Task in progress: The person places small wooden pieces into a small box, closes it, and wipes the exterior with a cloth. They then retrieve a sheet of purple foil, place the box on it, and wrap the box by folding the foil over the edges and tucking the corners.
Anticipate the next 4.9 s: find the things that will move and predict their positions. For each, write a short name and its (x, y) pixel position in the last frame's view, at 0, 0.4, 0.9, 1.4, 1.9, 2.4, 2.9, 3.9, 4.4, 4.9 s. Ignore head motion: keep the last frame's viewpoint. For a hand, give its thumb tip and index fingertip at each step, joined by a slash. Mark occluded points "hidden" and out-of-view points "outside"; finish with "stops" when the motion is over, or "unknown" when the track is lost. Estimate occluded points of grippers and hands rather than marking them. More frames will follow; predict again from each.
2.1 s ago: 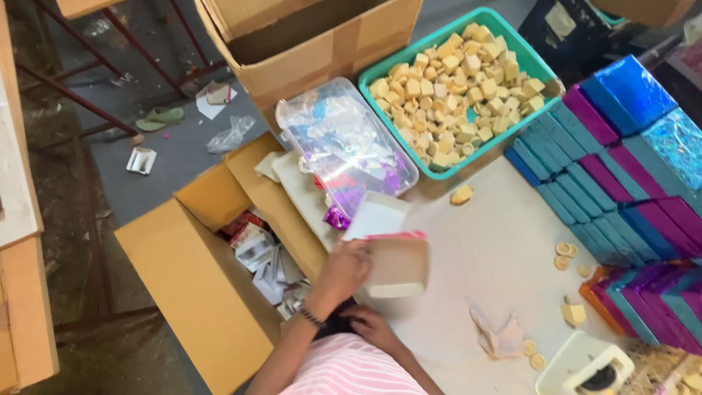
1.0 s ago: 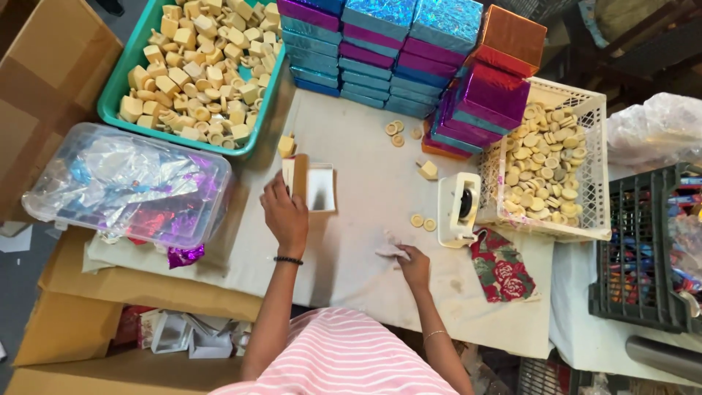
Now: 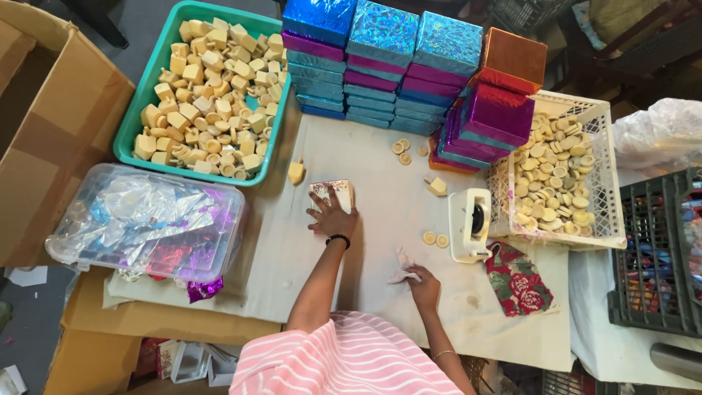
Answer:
floral printed box lid: (331, 200) (331, 196) (333, 195) (365, 210) (365, 236) (355, 229) (352, 222) (380, 258) (386, 263) (373, 255)
pale pink cloth: (401, 269) (401, 267) (401, 266) (347, 236) (375, 233) (376, 258) (389, 261) (373, 237) (423, 233) (422, 233)
left hand: (355, 211)/(328, 186) (356, 204)/(333, 183) (357, 206)/(330, 172) (336, 210)/(363, 209) (348, 235)/(368, 225) (348, 226)/(348, 208) (327, 222)/(346, 212) (366, 238)/(385, 236) (365, 244)/(385, 248) (357, 240)/(371, 240)
right hand: (408, 276)/(409, 267) (408, 280)/(408, 271) (406, 272)/(407, 264) (351, 241)/(346, 224) (377, 235)/(371, 224) (361, 252)/(355, 258) (380, 237)/(372, 228) (373, 215)/(366, 206) (431, 217)/(431, 209) (430, 226)/(440, 213)

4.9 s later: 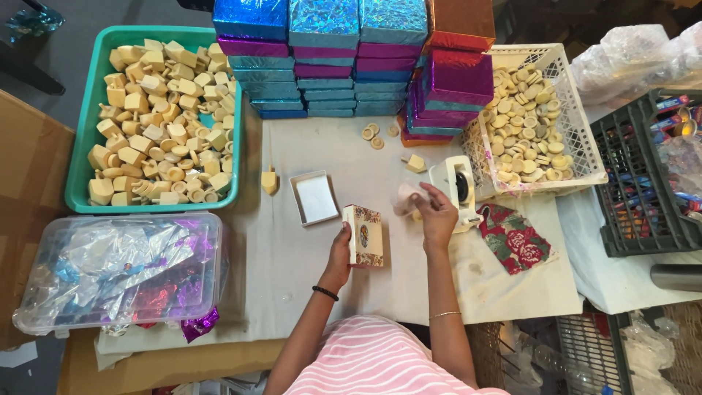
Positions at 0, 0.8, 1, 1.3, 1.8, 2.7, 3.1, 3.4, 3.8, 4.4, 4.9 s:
floral printed box lid: (364, 236) (362, 217) (386, 233) (393, 242) (379, 247) (368, 238) (353, 231) (344, 209) (363, 213) (365, 217) (339, 176)
pale pink cloth: (407, 200) (348, 260) (350, 269) (371, 257) (372, 249) (380, 250) (365, 260) (362, 256) (372, 262) (372, 268) (374, 232)
left hand: (345, 224)/(360, 221) (339, 219)/(364, 208) (376, 248)/(373, 223) (362, 236)/(377, 231) (353, 229)/(371, 227) (344, 224)/(363, 222) (331, 227)/(347, 218) (338, 229)/(354, 221) (365, 233)/(360, 212) (379, 253)/(387, 234) (348, 201)/(361, 188)
right hand: (415, 195)/(422, 180) (348, 227)/(361, 199) (348, 219)/(357, 190) (356, 212)/(350, 193) (369, 208)/(366, 210) (390, 216)/(391, 207) (377, 229)/(376, 212) (365, 231)/(366, 220) (365, 238)/(354, 239) (370, 248)/(354, 246) (389, 228)/(381, 214)

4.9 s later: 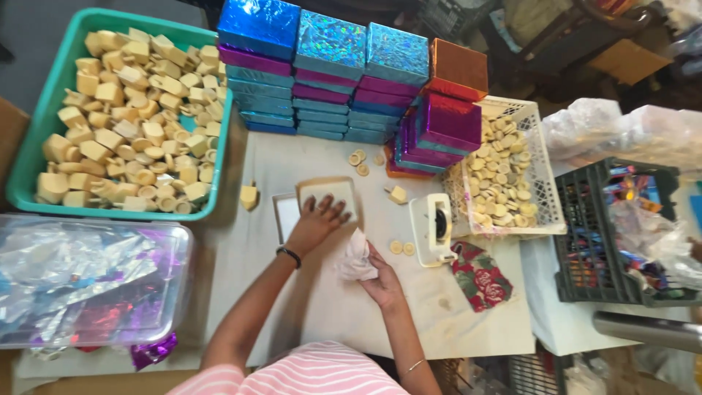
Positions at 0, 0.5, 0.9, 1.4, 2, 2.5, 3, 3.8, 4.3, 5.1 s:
floral printed box lid: (327, 200) (310, 170) (297, 172) stops
small white box base: (287, 216) (287, 216) (297, 219) (322, 243) (366, 248) (385, 235) (387, 231) (377, 249) (354, 263) (354, 269)
pale pink cloth: (355, 259) (360, 265) (361, 265) (353, 273) (370, 256) (381, 260) (387, 264) (377, 286) (369, 262) (368, 264)
left hand: (333, 225)/(348, 214) (324, 182)/(339, 166) (327, 262)/(313, 239) (328, 265)/(335, 256) (332, 272)/(333, 263) (336, 262)/(337, 258) (321, 254)/(332, 245) (352, 284)/(335, 260) (344, 281)/(329, 278) (343, 285)/(329, 285)
right hand: (372, 256)/(364, 241) (373, 258)/(368, 243) (372, 260)/(367, 245) (367, 266)/(361, 250) (349, 257)/(365, 235) (354, 249)/(367, 226) (346, 263)/(374, 228) (339, 259)/(363, 237) (334, 216)/(355, 200) (334, 229)/(337, 224)

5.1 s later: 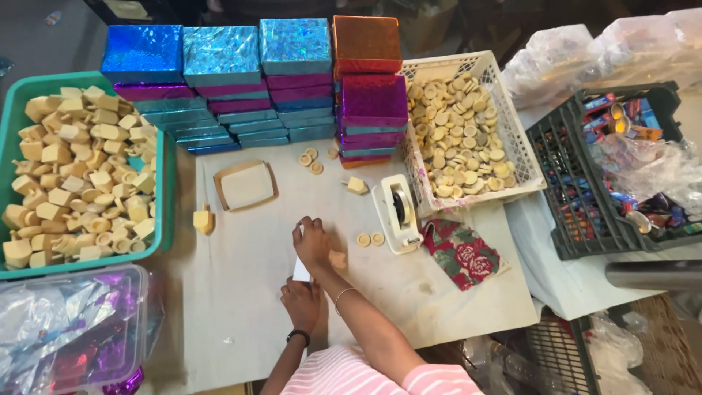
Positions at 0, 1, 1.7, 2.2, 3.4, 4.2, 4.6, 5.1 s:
small white box base: (304, 267) (344, 254) (333, 232) (322, 244) (325, 248) (339, 240) (346, 258) (331, 253)
pale pink cloth: (337, 260) (344, 269) hidden hidden hidden (350, 272) (363, 282) (362, 268)
left hand: (317, 285)/(304, 286) (332, 257)/(337, 241) (331, 242)/(324, 242) (325, 249)/(315, 249) (331, 258)/(317, 240) (340, 254)/(316, 227) (339, 276)/(327, 247) (331, 270)/(323, 239)
right hand: (297, 230)/(300, 225) (351, 223)/(339, 220) (353, 211)/(332, 208) (317, 236)/(309, 226) (326, 235)/(318, 223) (353, 228)/(340, 227) (368, 232)/(360, 223) (343, 239)/(334, 223)

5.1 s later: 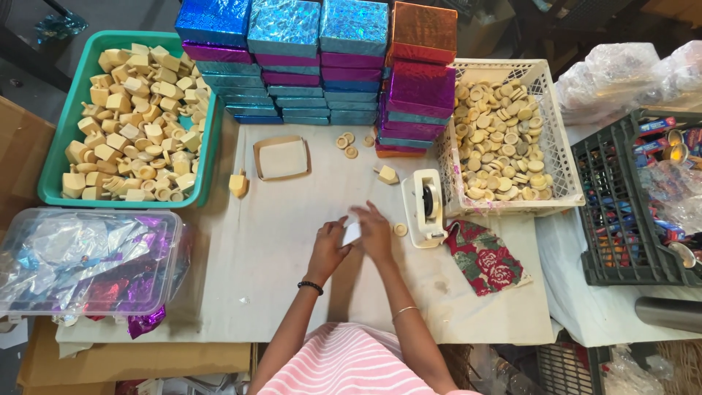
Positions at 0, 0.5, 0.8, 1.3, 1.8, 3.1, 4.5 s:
pale pink cloth: (380, 251) (382, 234) (370, 237) (387, 219) (387, 229) (349, 237) (337, 180)
left hand: (350, 248)/(347, 216) (336, 246)/(332, 234) (339, 249)/(337, 240) (344, 249)/(335, 234) (337, 246)/(331, 229) (342, 268)/(330, 219) (330, 257)/(323, 216)
right hand: (366, 220)/(359, 203) (324, 243)/(340, 212) (315, 257)/(311, 230) (355, 212)/(355, 195) (378, 234)/(376, 220) (356, 238)/(350, 232) (375, 213)/(378, 203)

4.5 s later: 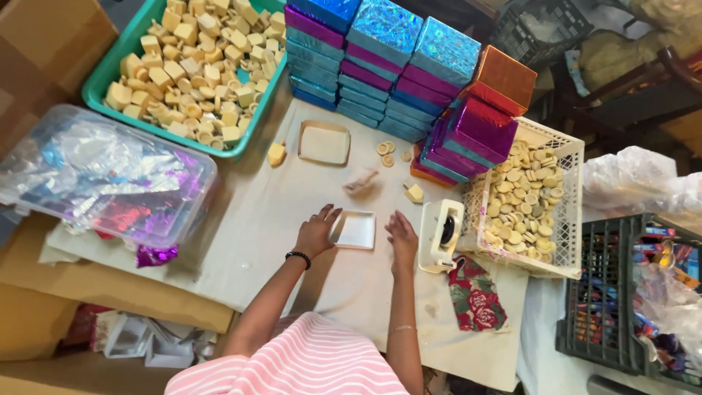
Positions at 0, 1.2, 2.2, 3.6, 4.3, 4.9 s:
small white box base: (354, 230) (337, 216) stops
wooden spinning top: (276, 154) (280, 142) (327, 199) (325, 208) stops
wooden spinning top: (415, 193) (413, 183) (353, 210) hidden hidden hidden
round wooden disc: hidden hidden (399, 236) (339, 222) (342, 211) (342, 211)
round wooden disc: (406, 247) (406, 247) (406, 247) (341, 226) stops
left hand: (333, 249)/(339, 208) (282, 165)/(272, 149) (318, 217)/(328, 219) (290, 233)/(289, 218) stops
right hand: (392, 221)/(395, 213) (409, 194)/(422, 182) (342, 221)/(365, 221) (337, 233)/(339, 216) (346, 225)/(343, 214) (333, 230)/(343, 231)

